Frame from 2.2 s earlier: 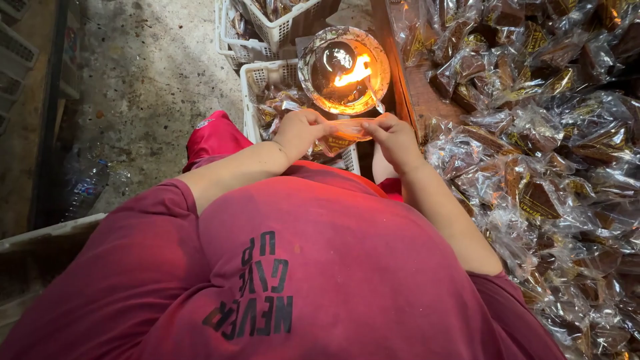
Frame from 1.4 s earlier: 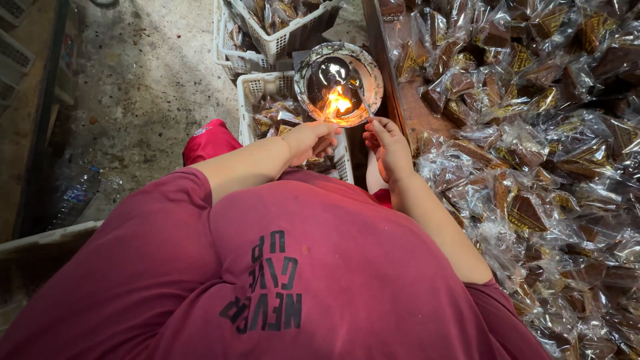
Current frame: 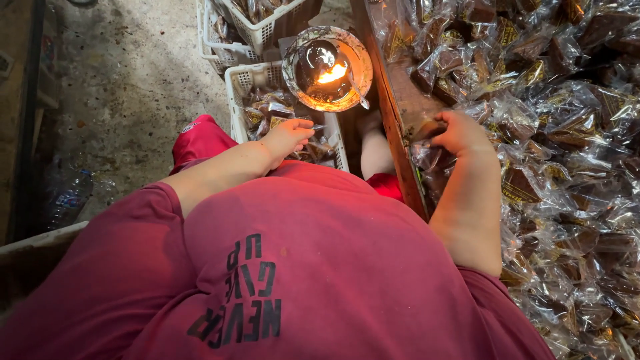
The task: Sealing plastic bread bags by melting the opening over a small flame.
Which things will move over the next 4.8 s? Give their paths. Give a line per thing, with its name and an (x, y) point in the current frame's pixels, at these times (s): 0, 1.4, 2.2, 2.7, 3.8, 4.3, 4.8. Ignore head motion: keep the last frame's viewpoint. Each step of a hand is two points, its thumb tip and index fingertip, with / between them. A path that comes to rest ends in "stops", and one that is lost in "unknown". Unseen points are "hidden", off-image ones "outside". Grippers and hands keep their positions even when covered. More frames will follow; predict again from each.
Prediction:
bread slice in clear plastic bag: (428, 131) (323, 149) (322, 137) (326, 137) (314, 151) (335, 124) (318, 148)
left hand: (314, 130)/(311, 124) (319, 134)/(319, 131) (317, 137)/(307, 113) (313, 133)/(310, 126) (309, 123)/(323, 117) (306, 122)/(311, 128) (320, 149)/(318, 130)
right hand: (430, 142)/(434, 122) (315, 156)/(326, 131) (328, 141)/(331, 136) (330, 140)/(367, 95) (303, 138)/(307, 150) (326, 98)/(331, 105) (326, 147)/(331, 155)

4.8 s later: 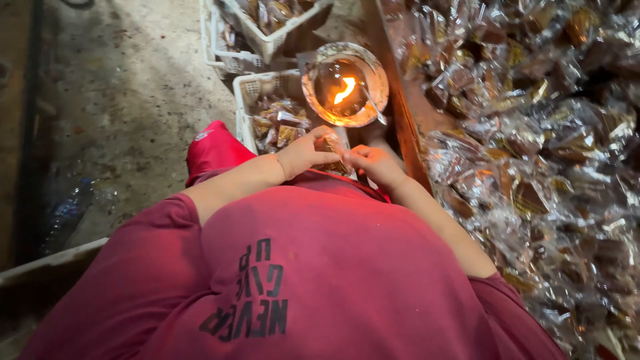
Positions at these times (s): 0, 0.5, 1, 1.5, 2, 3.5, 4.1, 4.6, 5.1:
bread slice in clear plastic bag: hidden (447, 147) (342, 149) (337, 153) (340, 147) (327, 157) (329, 153) (329, 153) hidden
bread slice in clear plastic bag: hidden hidden hidden hidden hidden hidden (481, 132) (513, 133) (363, 142)
left hand: (342, 158)/(338, 139) (326, 144)/(320, 134) (339, 150)/(337, 134) (336, 160)/(335, 146) (331, 137)/(331, 136) (330, 150)/(329, 138) (321, 151)/(320, 141) (323, 149)/(325, 142) (356, 157)/(355, 130)
right hand: (345, 156)/(349, 163) (459, 136)/(459, 133) (362, 139)/(359, 140) (362, 138)/(359, 144) (363, 142)/(362, 147) (370, 134)/(368, 140) (468, 161)/(466, 136) (508, 130)/(538, 119) (361, 153)/(370, 130)

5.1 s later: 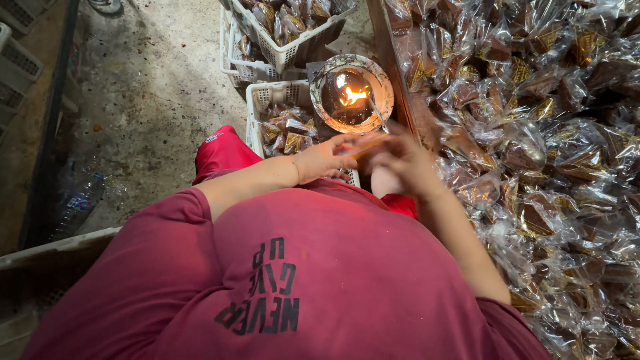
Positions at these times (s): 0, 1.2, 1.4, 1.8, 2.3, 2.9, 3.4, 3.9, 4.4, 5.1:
bread slice in clear plastic bag: (366, 150) (344, 160) (330, 156) (340, 154) (347, 141) (328, 158) (298, 134) hidden hidden hidden
bread slice in clear plastic bag: hidden hidden hidden hidden hidden hidden (445, 142) (390, 123) (353, 140) (348, 145)
left hand: (359, 165)/(359, 139) (340, 154)/(336, 151) (337, 148)/(332, 146) (346, 174)/(339, 157) (336, 158)/(329, 156) (325, 149)/(329, 147) (297, 139)/(298, 135) (359, 159)/(352, 122) (351, 155)/(338, 108) (339, 143)/(335, 126)
right hand: (363, 161)/(373, 139) (362, 145)/(366, 127) (351, 158)/(354, 156) (384, 126)/(380, 130) (352, 119)/(352, 124) (352, 141)/(348, 154) (433, 151)/(454, 131) (406, 129)/(401, 126) (369, 153)/(393, 117) (363, 141)/(371, 140)

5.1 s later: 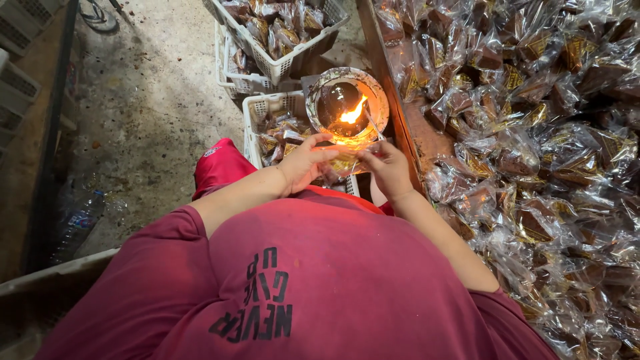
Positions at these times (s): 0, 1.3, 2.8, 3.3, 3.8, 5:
bread slice in clear plastic bag: (345, 156) (325, 172) (321, 163) hidden hidden hidden
bunch of bagged bread slices: hidden hidden hidden hidden (542, 70) (460, 131)
left hand: (336, 155)/(332, 138) (331, 156)/(325, 157) (323, 166)/(323, 143) (258, 165)/(249, 152) (247, 190)/(226, 172) (247, 194)/(230, 177)
right hand: (360, 152)/(368, 150) (342, 165)/(342, 150) (330, 158)/(334, 167) (372, 162)/(368, 163) (529, 89)/(571, 60) (471, 121)/(478, 120)

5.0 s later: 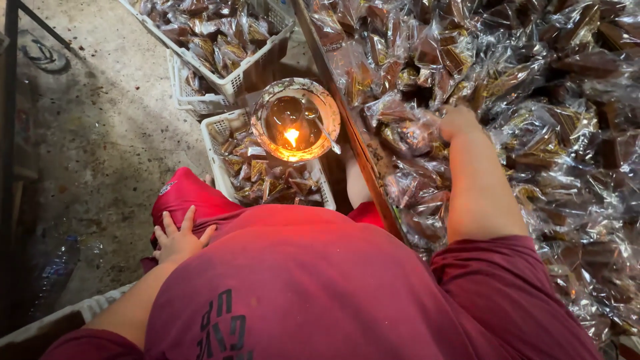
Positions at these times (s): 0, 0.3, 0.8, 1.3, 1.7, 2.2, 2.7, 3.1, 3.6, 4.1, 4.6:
bunch of bagged bread slices: (425, 125) (414, 128) (385, 119) hidden hidden hidden hidden hidden hidden hidden hidden
bread slice in clear plastic bag: hidden hidden hidden (392, 107) (394, 106) (417, 102) (320, 163) (302, 168) (310, 170) stops
left hand: (212, 225)/(192, 210) (209, 226)/(189, 211) (209, 227)/(190, 210) (200, 230)/(180, 217) (209, 226)/(189, 211) (209, 224)/(191, 210) (309, 181)/(297, 132) (312, 174)/(299, 153) (308, 172)/(305, 161) stops
right hand: (433, 114)/(441, 111) (430, 122)/(441, 101) (379, 114)/(391, 96) (394, 119)/(409, 109) (395, 118)/(405, 120) (421, 102)/(421, 103) (338, 155)/(335, 154) (316, 184)/(321, 181) (335, 166)/(340, 166) (328, 184)/(335, 175) (329, 177)/(336, 177)

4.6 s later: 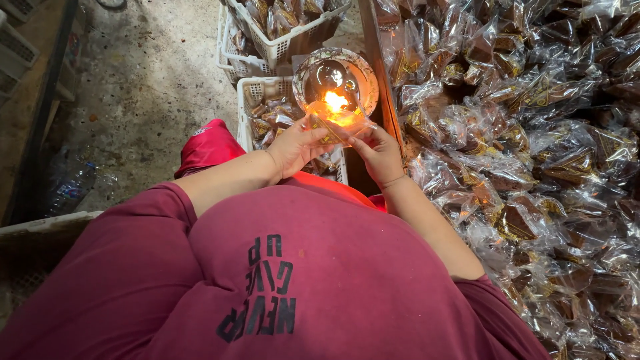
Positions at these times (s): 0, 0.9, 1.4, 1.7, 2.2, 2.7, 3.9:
bread slice in clear plastic bag: (336, 128) (332, 150) (335, 140) (323, 134) (335, 143) (283, 120) hidden
bread slice in clear plastic bag: hidden hidden hidden hidden hidden (441, 119) (332, 132)
left hand: (329, 129)/(327, 115) (329, 133)/(324, 135) (343, 152)/(338, 151) (332, 124)/(333, 134) (335, 146)/(330, 124) (285, 115)/(264, 111) (324, 138)/(318, 107)
right hand: (349, 140)/(356, 142) (353, 134)/(353, 129) (394, 117)/(389, 119) (383, 118)/(380, 116) (354, 132)/(353, 136) (414, 135)/(438, 123) (378, 125)/(364, 128)

